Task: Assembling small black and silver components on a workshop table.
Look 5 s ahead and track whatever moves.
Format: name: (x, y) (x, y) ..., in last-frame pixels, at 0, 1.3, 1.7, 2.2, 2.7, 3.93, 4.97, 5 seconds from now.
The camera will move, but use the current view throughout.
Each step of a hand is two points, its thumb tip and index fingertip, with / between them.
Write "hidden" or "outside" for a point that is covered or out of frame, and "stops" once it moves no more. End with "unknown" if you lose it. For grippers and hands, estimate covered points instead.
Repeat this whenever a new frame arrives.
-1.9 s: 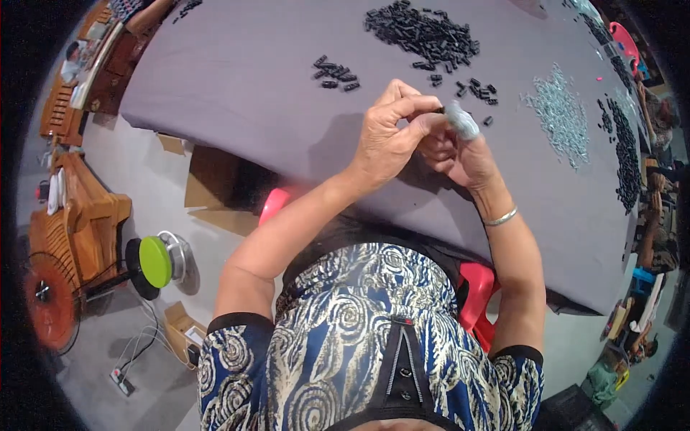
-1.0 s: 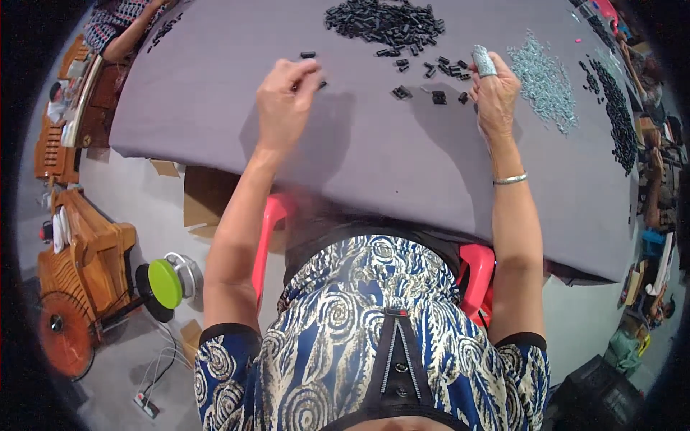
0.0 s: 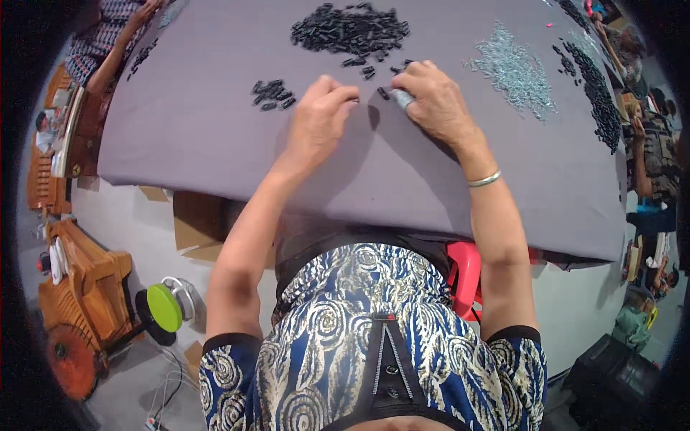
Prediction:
small black cylindrical component: (355, 100) (351, 107) (356, 111) (355, 120) (350, 107) (356, 108) (343, 105) (343, 106)
left hand: (350, 105)/(352, 96) (350, 115)/(351, 100) (354, 119)/(354, 105) (354, 125)/(359, 114) (348, 112)/(352, 104) (357, 117)/(357, 109) (331, 114)/(334, 104) (334, 115)/(337, 104)
right hand: (405, 94)/(395, 86) (368, 95)/(366, 92) (365, 106)/(366, 105) (363, 117)/(369, 116) (420, 63)/(414, 56) (377, 73)/(373, 69) (357, 93)/(354, 93) (360, 94)/(357, 94)

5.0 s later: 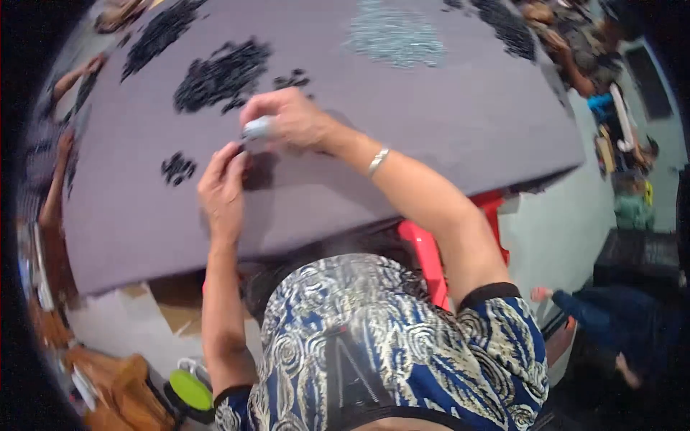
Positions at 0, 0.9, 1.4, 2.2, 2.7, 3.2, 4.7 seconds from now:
small black cylindrical component: (241, 145) (258, 143) (255, 145) (262, 138) (214, 146) (180, 153) hidden
left hand: (241, 155)/(240, 144) (259, 153)/(256, 143) (255, 153)/(252, 142) (262, 151)/(254, 135) (270, 163)/(260, 144) (179, 161)/(175, 154) (234, 132)/(229, 119)
right hand: (250, 128)/(249, 129) (261, 135)/(263, 136) (258, 136)/(258, 138) (265, 118)/(269, 146) (274, 131)/(256, 162) (266, 103)/(276, 114) (298, 77)/(294, 70)

